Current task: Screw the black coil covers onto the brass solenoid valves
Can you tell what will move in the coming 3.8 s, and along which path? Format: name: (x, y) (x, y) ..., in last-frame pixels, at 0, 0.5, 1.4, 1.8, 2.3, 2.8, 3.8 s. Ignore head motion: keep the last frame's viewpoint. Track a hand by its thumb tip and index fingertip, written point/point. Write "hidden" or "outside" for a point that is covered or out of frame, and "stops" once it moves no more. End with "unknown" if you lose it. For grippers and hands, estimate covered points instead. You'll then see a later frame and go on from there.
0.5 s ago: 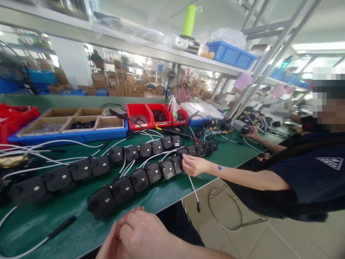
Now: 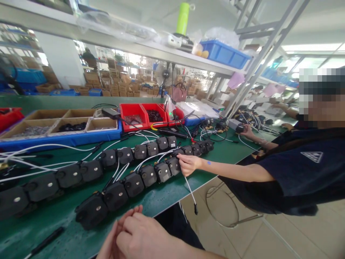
right hand: (115, 251)/(118, 241) (121, 238)/(122, 234) (12, 241)/outside outside outside outside outside

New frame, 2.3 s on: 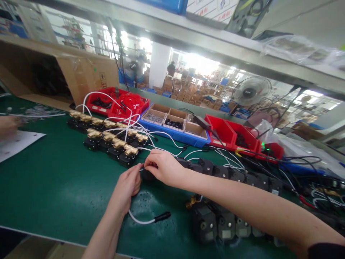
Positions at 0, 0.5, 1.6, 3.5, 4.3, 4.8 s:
left hand: (146, 163)/(140, 175) (147, 163)/(138, 177) (144, 166)/(146, 171) (151, 191)/(154, 180) (155, 187)/(158, 187) (155, 185)/(158, 188)
right hand: (146, 167)/(146, 170) (147, 165)/(148, 162) (143, 166)/(143, 168) (152, 210)/(154, 213) (162, 167)/(165, 169) (161, 166)/(165, 165)

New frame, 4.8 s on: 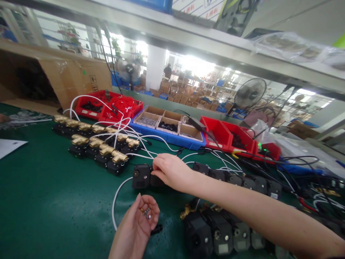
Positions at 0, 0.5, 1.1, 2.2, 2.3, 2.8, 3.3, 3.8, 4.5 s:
handful of small silver screws: (147, 213) (154, 209) (162, 204) (164, 204) (164, 204) (166, 203) (169, 202) (172, 201) (173, 199)
left hand: (145, 195)/(148, 199) (146, 194)/(154, 190) (160, 189)/(166, 180) (160, 189)/(172, 191) (160, 189)/(172, 191) (161, 188)/(170, 182) (171, 186)/(178, 177) (169, 186)/(180, 187) (169, 184)/(181, 187)
right hand: (151, 174)/(156, 173) (148, 225)/(153, 218) (165, 196)/(165, 198) (172, 174)/(174, 171) (171, 174)/(173, 169) (168, 208)/(170, 203) (176, 204)/(176, 204) (188, 178)/(192, 180) (185, 178)/(185, 173)

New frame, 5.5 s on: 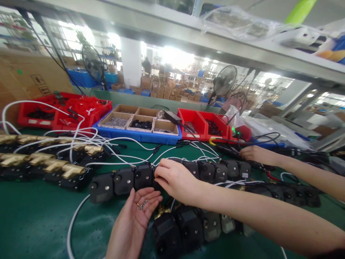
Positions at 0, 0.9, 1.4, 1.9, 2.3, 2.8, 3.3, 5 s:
left hand: (139, 190)/(153, 189) (138, 192)/(144, 180) (139, 193)/(143, 176) (139, 186)/(145, 172) (135, 189)/(145, 181) (136, 193)/(148, 188) (137, 192)/(147, 188) (137, 196)/(141, 179)
right hand: (155, 179)/(159, 180) (140, 219)/(143, 216) (139, 214)/(137, 206) (139, 201)/(140, 199) (165, 175)/(163, 177) (172, 165)/(173, 167) (170, 164)/(171, 166) (138, 220)/(140, 213)

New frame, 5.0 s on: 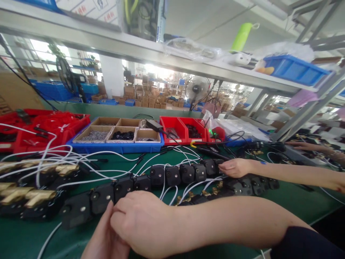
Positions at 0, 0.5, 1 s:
left hand: (117, 212)/(123, 193) (113, 217)/(119, 205) (114, 214)/(124, 204)
right hand: (116, 237)/(119, 229) (171, 174)/(166, 176) (167, 181)/(164, 184)

